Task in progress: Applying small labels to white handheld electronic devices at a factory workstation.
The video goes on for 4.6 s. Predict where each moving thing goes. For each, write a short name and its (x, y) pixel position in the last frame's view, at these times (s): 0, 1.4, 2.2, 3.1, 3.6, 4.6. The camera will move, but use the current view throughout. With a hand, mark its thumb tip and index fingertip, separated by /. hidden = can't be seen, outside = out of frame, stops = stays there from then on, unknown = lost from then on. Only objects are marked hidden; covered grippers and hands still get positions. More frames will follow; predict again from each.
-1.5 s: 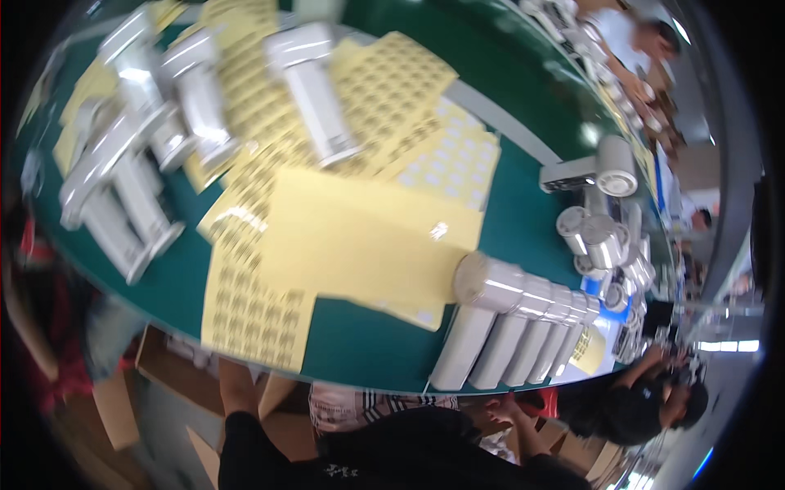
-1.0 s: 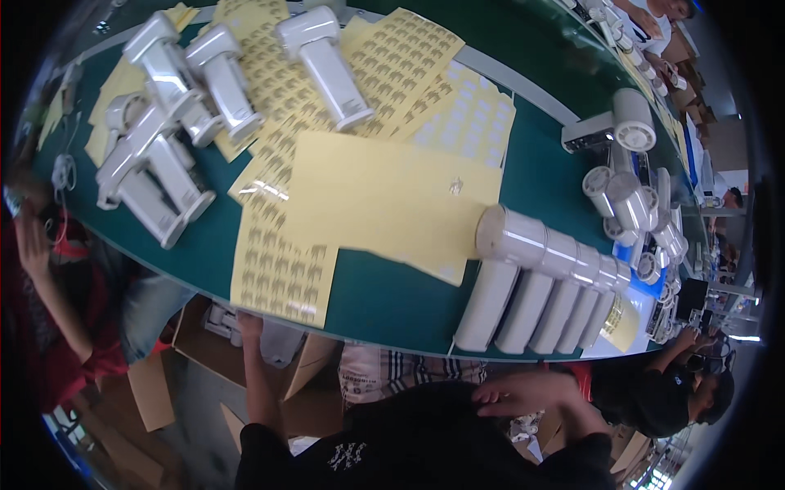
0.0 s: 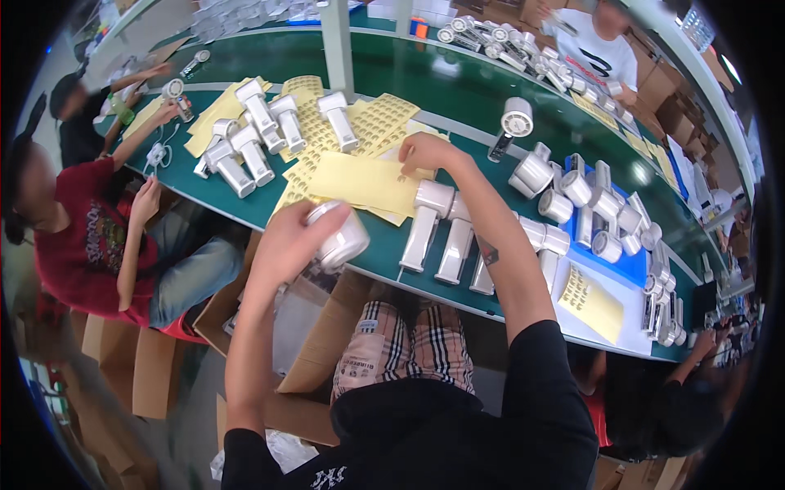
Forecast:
white handheld fan: (334, 245) (385, 201) (386, 219) (388, 209) stops
nearly empty yellow label sheet: (363, 183) (430, 286) (432, 309) (420, 304) (490, 310) (485, 284)
left hand: (343, 209)/(327, 228) (400, 204)/(381, 192) (408, 209)/(386, 200) (392, 309)/(394, 302) (464, 312)/(468, 302) (455, 305)/(458, 294)
right hand: (404, 173)/(405, 160) (495, 275)/(497, 271) (489, 292)/(490, 286) (489, 284)/(490, 254) (545, 303)/(541, 292) (523, 285)/(516, 272)

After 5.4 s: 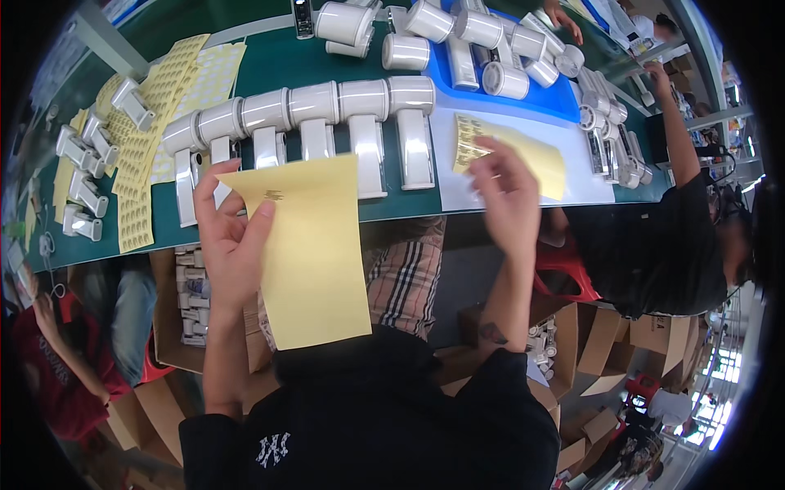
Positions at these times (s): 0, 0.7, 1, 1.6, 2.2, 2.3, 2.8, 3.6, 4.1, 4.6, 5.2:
nearly empty yellow label sheet: (310, 249) (357, 225) (365, 229) (370, 238) (248, 222) (235, 224) (38, 210) (59, 183) stops
yellow sheet with rows of labels: (521, 157) (521, 157) (521, 157) (521, 157) (521, 157) (521, 157) (521, 157) (521, 157) (504, 161) (562, 170) (337, 144)
left hand: (271, 205)/(229, 156) (313, 207)/(320, 164) (316, 222)/(326, 171) (326, 232)/(323, 198) (156, 243)/(142, 210) (149, 243)/(136, 212) unknown
right hand: (477, 167)/(479, 142) (500, 145)/(499, 138) (503, 145)/(502, 139) (376, 260)/(375, 174) (197, 217)/(192, 195) (176, 221)/(173, 199) (238, 212)/(224, 170) (462, 194)/(457, 178) (543, 160)/(563, 160) (615, 170)/(605, 148) (411, 119)/(408, 124)

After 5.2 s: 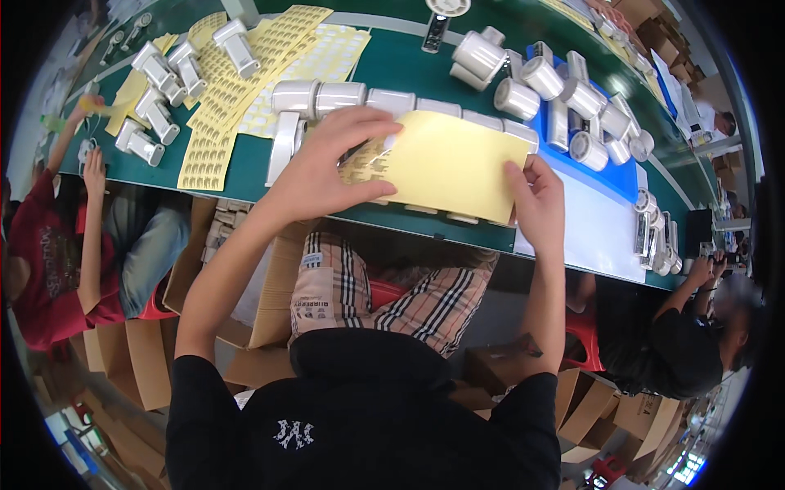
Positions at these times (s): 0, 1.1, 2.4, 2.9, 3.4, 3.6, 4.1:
yellow sheet with rows of labels: (442, 163) (406, 171) (386, 162) (380, 161) stops
small clear printed label: hidden (384, 168) (511, 222) (508, 221) (506, 220) (507, 220) (501, 214)
left hand: (382, 191)/(399, 133) (371, 184)/(374, 141) (315, 134)/(313, 104) (306, 131)/(305, 98) (304, 130)/(302, 96) (305, 129)/(301, 95) (303, 134)/(302, 103)
right hand: (511, 163)/(504, 165) (397, 163)/(400, 153) (519, 212)/(520, 209) stops

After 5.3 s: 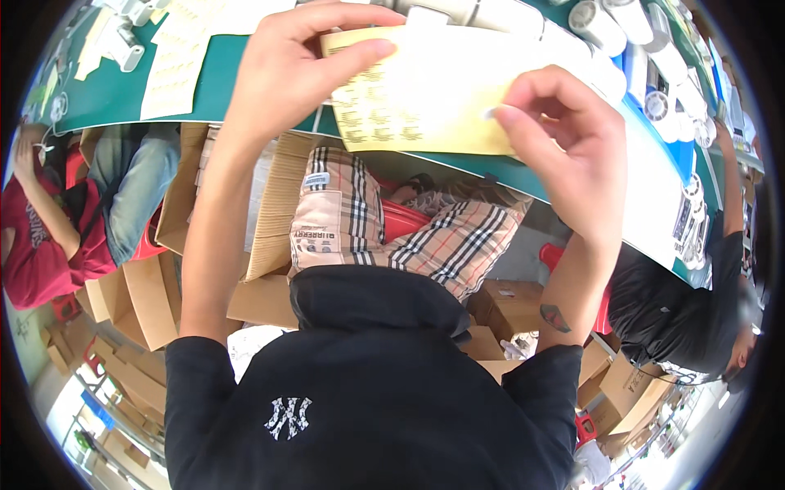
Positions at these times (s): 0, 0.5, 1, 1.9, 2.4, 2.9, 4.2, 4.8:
yellow sheet with rows of labels: (435, 88) (432, 81) (429, 79) (442, 62) (441, 63) hidden (430, 47) (427, 34)
small clear printed label: hidden (427, 112) (432, 111) (545, 152) (542, 151) (539, 150) hidden hidden
small clear printed label: hidden (427, 132) (426, 133) hidden hidden hidden (419, 102) (495, 125)
left hand: (377, 50)/(388, 24) (419, 36)/(401, 20) (413, 40)/(398, 21) outside outside unknown
right hand: (504, 117)/(507, 101) (459, 99)/(459, 90) (456, 110)/(456, 102) (562, 149)/(561, 144) (560, 148)/(560, 143) (557, 149)/(557, 143) (444, 101)/(445, 93) (516, 123)/(516, 119)

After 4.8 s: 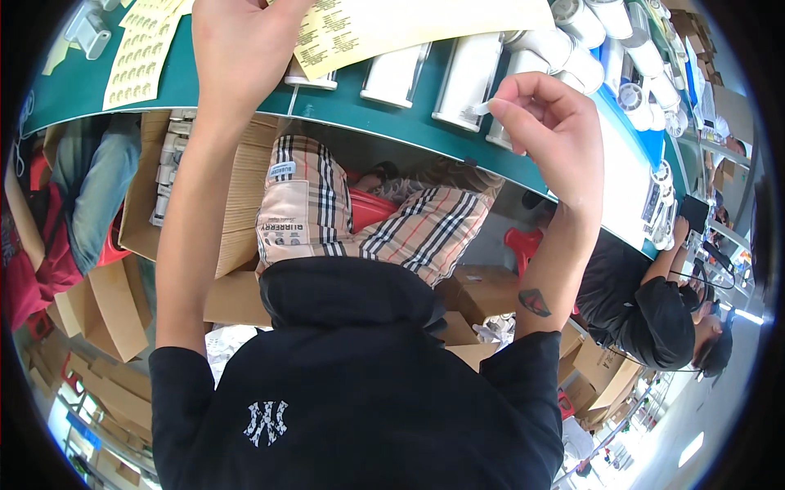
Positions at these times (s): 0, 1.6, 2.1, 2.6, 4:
yellow sheet with rows of labels: (411, 20) hidden (391, 33) (405, 27) (429, 27)

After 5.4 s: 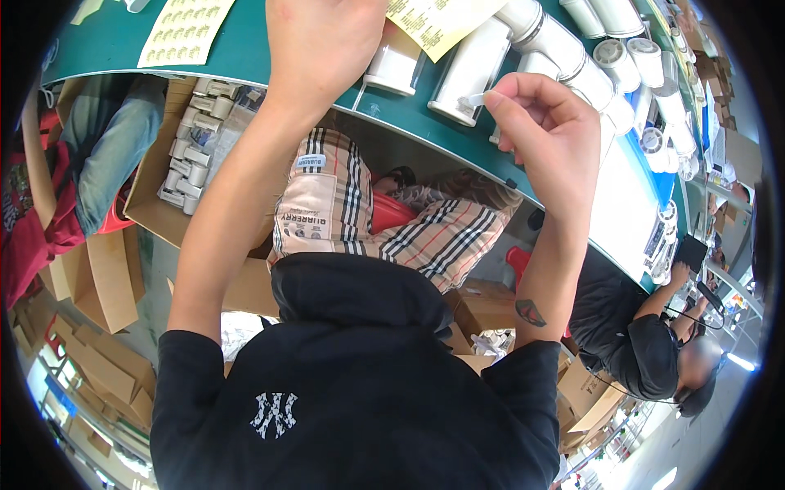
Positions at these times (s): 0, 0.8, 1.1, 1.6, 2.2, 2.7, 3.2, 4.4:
yellow sheet with rows of labels: hidden (447, 17) (480, 24) (498, 70) (501, 74) outside outside outside
small clear printed label: hidden hidden hidden hidden (478, 130) (409, 72) stops
right hand: (493, 101)/(492, 98) (496, 97)/(498, 94) (546, 100)/(545, 90) (501, 95)/(500, 88) (499, 129)/(501, 118) (431, 70)/(430, 69) (430, 65)/(432, 65) (429, 71)/(432, 70)

